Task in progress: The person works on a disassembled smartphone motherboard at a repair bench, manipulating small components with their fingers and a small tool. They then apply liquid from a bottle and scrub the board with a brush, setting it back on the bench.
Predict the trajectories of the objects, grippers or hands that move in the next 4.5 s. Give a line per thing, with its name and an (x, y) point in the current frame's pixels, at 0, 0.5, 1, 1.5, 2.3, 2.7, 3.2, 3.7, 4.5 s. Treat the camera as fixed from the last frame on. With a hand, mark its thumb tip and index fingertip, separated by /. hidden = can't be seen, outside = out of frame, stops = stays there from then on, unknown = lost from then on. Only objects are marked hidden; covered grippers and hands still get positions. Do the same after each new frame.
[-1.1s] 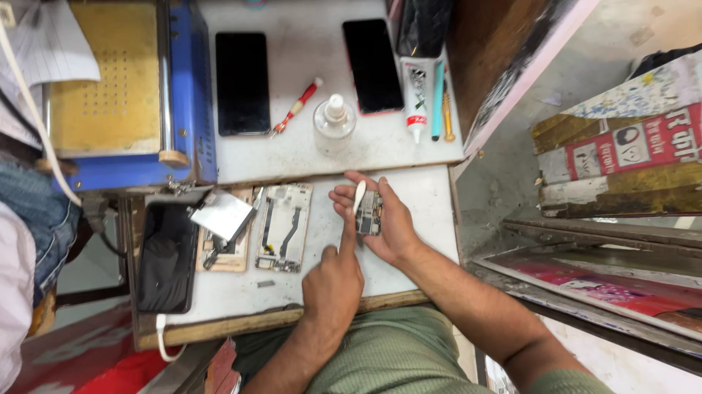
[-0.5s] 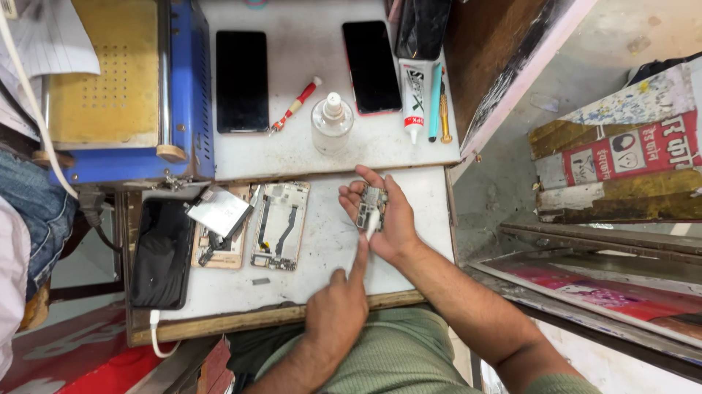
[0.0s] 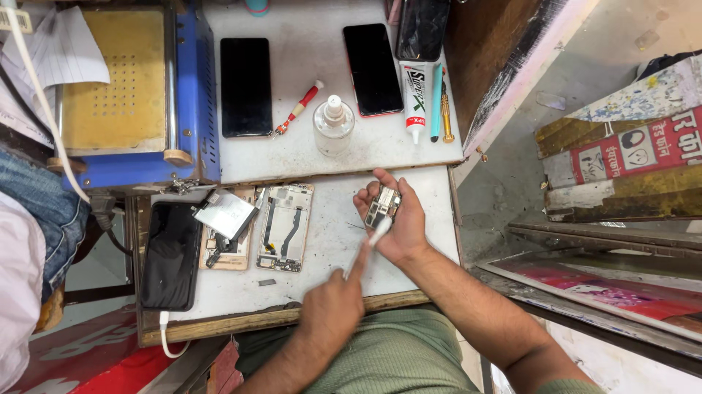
small smartphone motherboard: (383, 208) (383, 211) (386, 209) (381, 215) (413, 207) (435, 221) (404, 221) (427, 222) (361, 229)
white toothbrush: (374, 238) (362, 233) (376, 248) (365, 246) (316, 248) (376, 216) (361, 219) (348, 226) (275, 178)
left hand: (355, 282)/(360, 239) (359, 273)/(350, 249) (371, 274)/(358, 274) (360, 278)/(348, 281) (316, 268)/(314, 255) (351, 228)/(351, 224) (349, 237)/(344, 223) (327, 242)/(322, 233) (278, 209)/(270, 184)
right hand: (401, 177)/(376, 173) (399, 180)/(377, 179) (401, 179)/(383, 182) (392, 182)/(370, 183) (416, 177)/(404, 164) (448, 173)/(426, 171) (397, 185)/(385, 179) (428, 191)/(418, 178) (340, 148)/(359, 99)

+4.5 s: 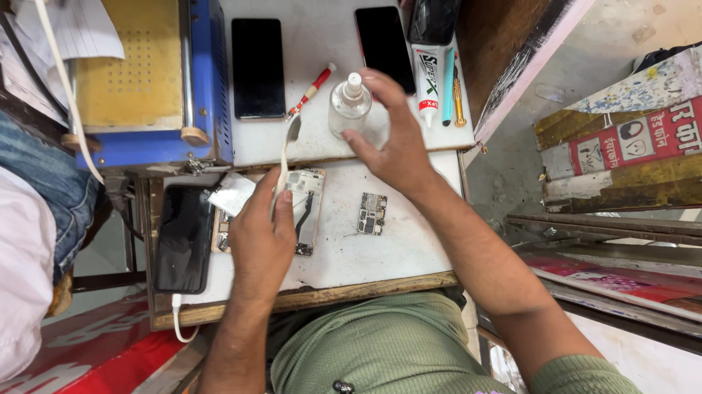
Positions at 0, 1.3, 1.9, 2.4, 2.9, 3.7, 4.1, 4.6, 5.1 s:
white toothbrush: (284, 164) (329, 127) (299, 205) (344, 226) (343, 226) (350, 233) (348, 236) (348, 231) (355, 234)
left hand: (288, 194)/(279, 169) (346, 173)/(329, 141) (300, 239)/(295, 210) (338, 272)/(334, 237) (337, 277)/(335, 237) (342, 282)/(345, 242) (344, 283)/(348, 241) (344, 281)/(344, 238) (349, 283)/(352, 244)
right hand: (349, 134)/(371, 83) (327, 132)/(343, 82) (366, 166)/(394, 113) (366, 233)/(365, 184) (361, 236)/(363, 189) (366, 232)/(369, 197) (365, 232)/(371, 199) (360, 235)/(367, 199) (371, 237)/(365, 195)

